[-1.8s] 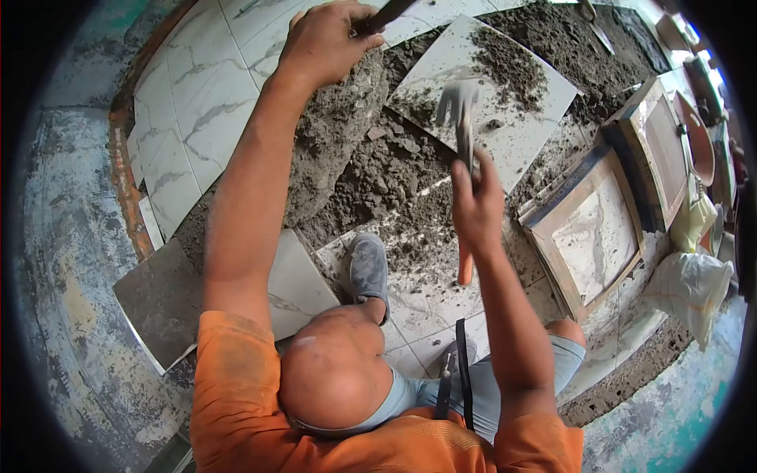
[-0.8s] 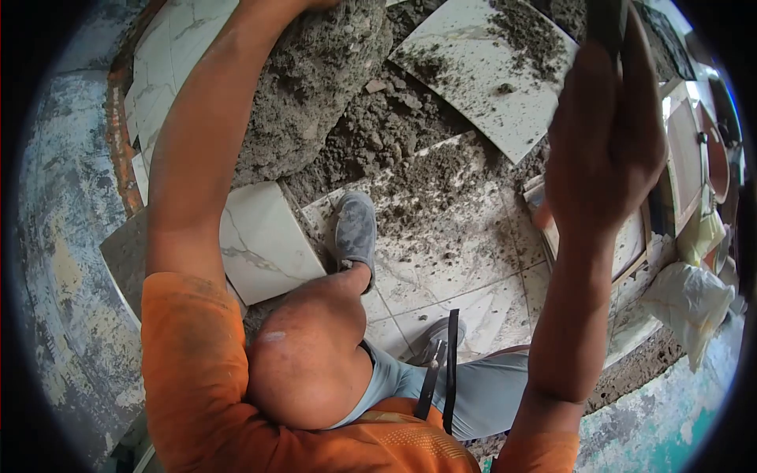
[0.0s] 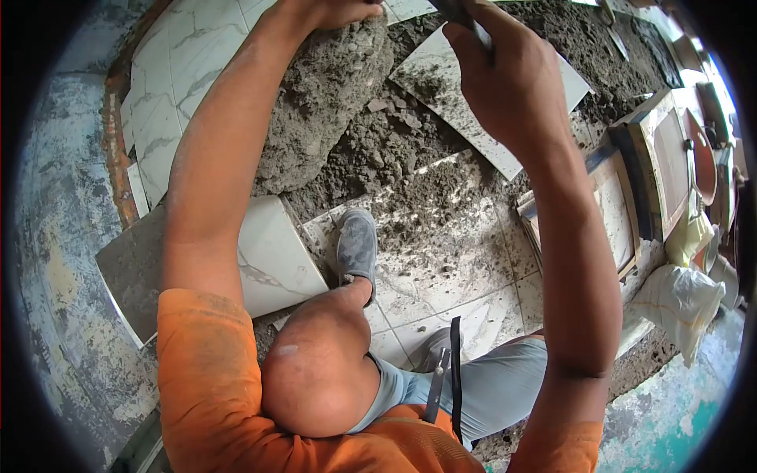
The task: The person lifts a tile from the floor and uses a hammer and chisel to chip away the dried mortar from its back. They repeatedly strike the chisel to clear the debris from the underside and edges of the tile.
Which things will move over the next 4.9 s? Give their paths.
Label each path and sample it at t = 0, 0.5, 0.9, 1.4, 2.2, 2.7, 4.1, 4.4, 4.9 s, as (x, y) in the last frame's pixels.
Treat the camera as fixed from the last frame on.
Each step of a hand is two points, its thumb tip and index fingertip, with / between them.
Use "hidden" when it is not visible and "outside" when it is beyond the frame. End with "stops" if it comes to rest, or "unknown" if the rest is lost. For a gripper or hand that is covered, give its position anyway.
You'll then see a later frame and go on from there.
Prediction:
claw hammer with orange handle: (473, 26) (468, 27) (521, 23) (483, 12) (512, 48) (546, 50) (502, 126) (604, 54) outside
mortar-backed marble-look tile: (319, 104) (325, 101) (325, 99) (328, 102) (342, 110) (346, 109) (342, 73) (343, 78) (347, 81)
left hand: (373, 8)/outside (382, 0)/outside outside outside (411, 17)/outside (410, 21)/outside outside outside outside
right hand: (468, 27)/outside (455, 26)/outside outside (477, 7)/outside (502, 42)/(508, 3) (526, 56)/(534, 11) (499, 150)/(509, 124) (597, 93)/(614, 49) outside

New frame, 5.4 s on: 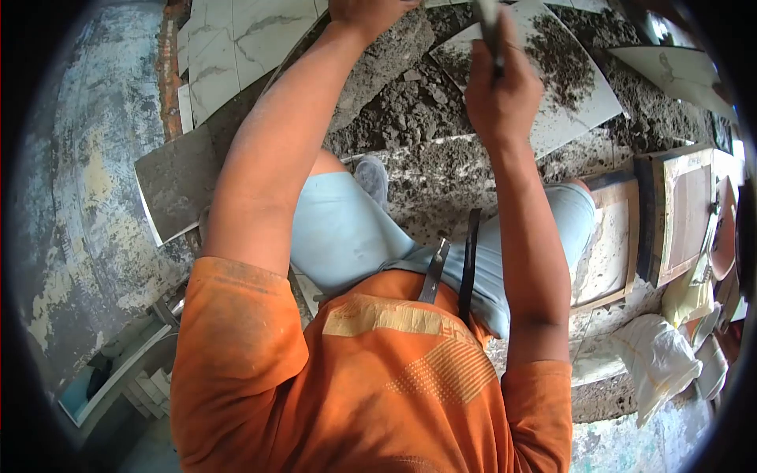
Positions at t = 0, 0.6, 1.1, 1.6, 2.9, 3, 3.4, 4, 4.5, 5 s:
claw hammer with orange handle: (491, 35) (558, 85) (577, 82) (528, 102) (432, 98) (437, 70) (433, 88) (516, 42) (467, 22) (463, 23)
ribbed steel chisel: outside outside outside (413, 1) (397, 8) outside outside outside outside outside
mortar-backed marble-look tile: (373, 65) (404, 54) (400, 38) (414, 42) (418, 20) (412, 30) (413, 33) (398, 41) (393, 40) (391, 44)
right hand: (481, 42)/(504, 12) (540, 99)/(575, 79) (557, 107)/(597, 80) (505, 125)/(559, 93) (456, 118)/(448, 78) (462, 117)/(450, 75) (461, 114)/(453, 72) (499, 73)/(532, 43) (451, 25)/(476, 19) (449, 28)/(473, 15)

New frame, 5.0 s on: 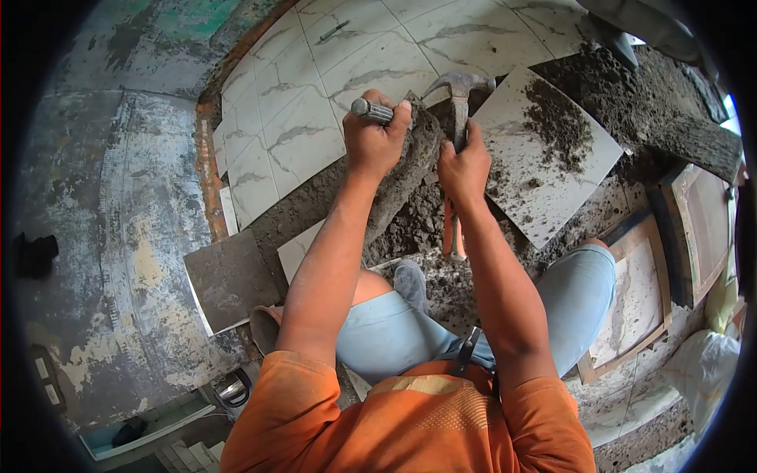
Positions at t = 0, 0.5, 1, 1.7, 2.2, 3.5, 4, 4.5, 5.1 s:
claw hammer with orange handle: (459, 132) (469, 132) (445, 150) (431, 169) (438, 165) (479, 343) (438, 314) (404, 316) (403, 338)
ribbed steel chisel: (376, 112) (378, 113) (367, 107) (367, 107) (315, 141) (413, 218) (385, 224) (369, 217) (371, 219)
mortar-backed marble-look tile: (402, 171) (404, 169) (392, 183) (390, 180) (364, 201) (345, 219) (380, 169) (406, 169) (413, 170)
left hand: (408, 103)/(388, 114) (407, 103)/(391, 114) (392, 98)/(383, 113) (394, 98)/(392, 111) (335, 131)/(343, 135) (412, 197)/(390, 195) (408, 211)/(379, 202) (401, 194)/(382, 194) (402, 189)/(388, 190)
right hand: (448, 142)/(466, 121) (456, 142)/(473, 126) (431, 156)/(458, 137) (422, 177)/(445, 153) (427, 179)/(444, 149) (443, 360)/(453, 320) (432, 329)/(430, 304) (408, 348)/(408, 310) (412, 353)/(415, 307)

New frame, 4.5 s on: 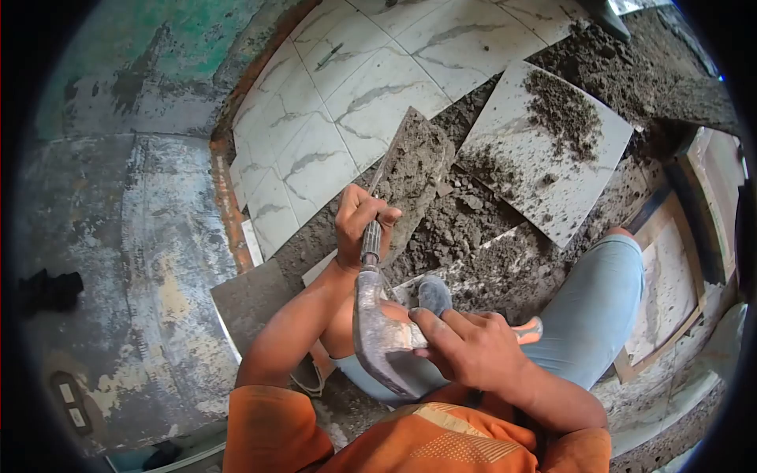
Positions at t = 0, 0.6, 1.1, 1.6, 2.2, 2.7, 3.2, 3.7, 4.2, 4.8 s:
claw hammer with orange handle: (412, 336) (411, 359) (413, 373) (391, 363) (385, 339) (397, 362) (395, 337) (393, 363) (490, 348) (469, 308)
ribbed steel chisel: (373, 236) (375, 238) (373, 238) (365, 236) (357, 235) (362, 244) (369, 239) (371, 240) (402, 229) (397, 210)
mortar-backed marble-look tile: (405, 183) (412, 183) (414, 182) (419, 187) (423, 189) (427, 187) (414, 187) (413, 186) (396, 179) (384, 176)
left hand: (402, 209)/(384, 212) (403, 205)/(390, 207) (406, 203)/(385, 206) (405, 206)/(386, 208) (401, 207)/(384, 208) (403, 227)/(390, 215) (400, 216)/(392, 216) (407, 211)/(396, 207) (420, 209)/(395, 208) (411, 192)/(386, 200)
right hand: (420, 368)/(415, 329) (423, 373)/(421, 326) (422, 370)/(420, 328) (407, 367)/(411, 334) (395, 369)/(404, 336) (403, 377)/(408, 337) (400, 365)/(403, 329) (407, 366)/(408, 335) (454, 357)/(466, 339) (453, 317)/(445, 289)

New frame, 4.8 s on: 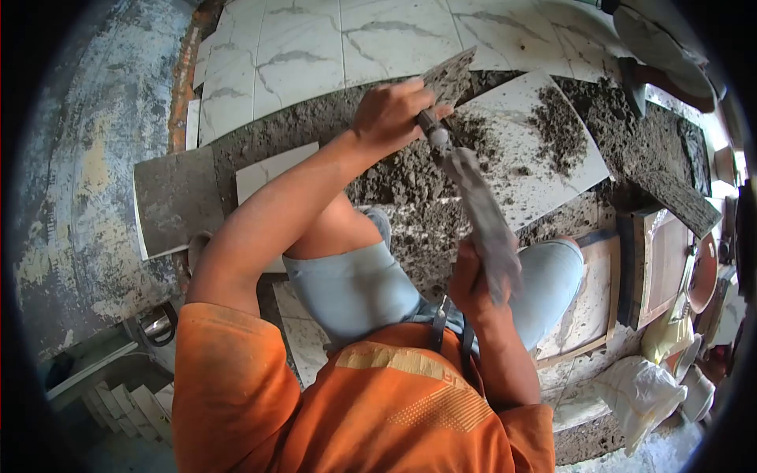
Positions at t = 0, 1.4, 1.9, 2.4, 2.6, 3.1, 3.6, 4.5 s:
claw hammer with orange handle: (485, 236) (521, 223) (466, 234) (477, 202) (468, 152) (438, 135) (431, 115) (388, 63)
ribbed steel chisel: (429, 124) hidden hidden (424, 142) (431, 141) (418, 110) (403, 137) (353, 87)
mortar-backed marble-look tile: (435, 89) (399, 136) (387, 132) (354, 136) (354, 134) (347, 139) (376, 160) (346, 151)
left hand: (454, 115)/(421, 110) (420, 70)/(403, 78) (417, 77)/(404, 77) (413, 115)/(404, 123) (416, 120)/(410, 128) (415, 116)/(404, 117) (407, 131)/(403, 129) (387, 111)/(365, 99)
right hand: (461, 242)/(471, 210) (511, 216)/(510, 213) (451, 232)/(455, 225) (456, 196)/(474, 179) (444, 133)/(463, 126) (415, 128)/(426, 124) (411, 103)/(420, 83) (379, 74)/(385, 38)

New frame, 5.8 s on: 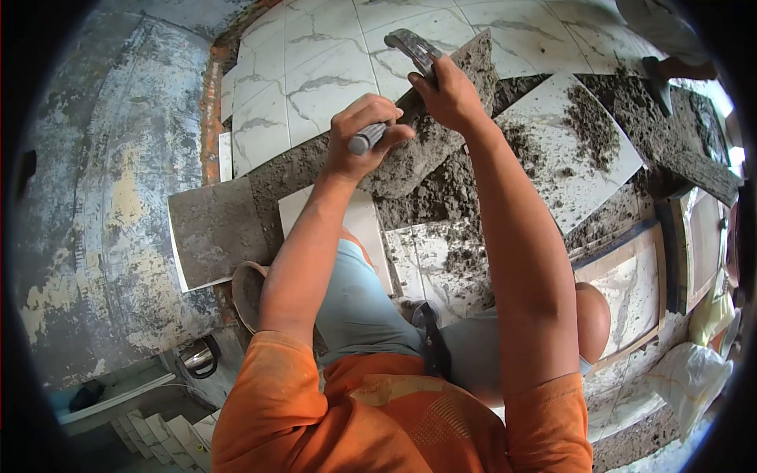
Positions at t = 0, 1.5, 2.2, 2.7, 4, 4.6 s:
claw hammer with orange handle: (428, 67) (476, 130) (506, 176) (452, 109) (439, 97) (423, 98)
ribbed steel chisel: (369, 136) (396, 111) (381, 112) (394, 210) (406, 254) (369, 213)
mortar-backed marble-look tile: (426, 130) (416, 150) (431, 153) (431, 146) (410, 147) (441, 139)
left hand: (411, 131)/(392, 118) (418, 107)/(410, 101) (405, 97)/(411, 96) (430, 206)/(409, 198) (412, 223)/(386, 233) (382, 190)/(378, 188)
right hand: (411, 78)/(428, 66) (400, 140)/(425, 94) (480, 87)/(491, 75) (426, 121)/(437, 115) (417, 110)/(429, 104) (410, 117)/(422, 93)

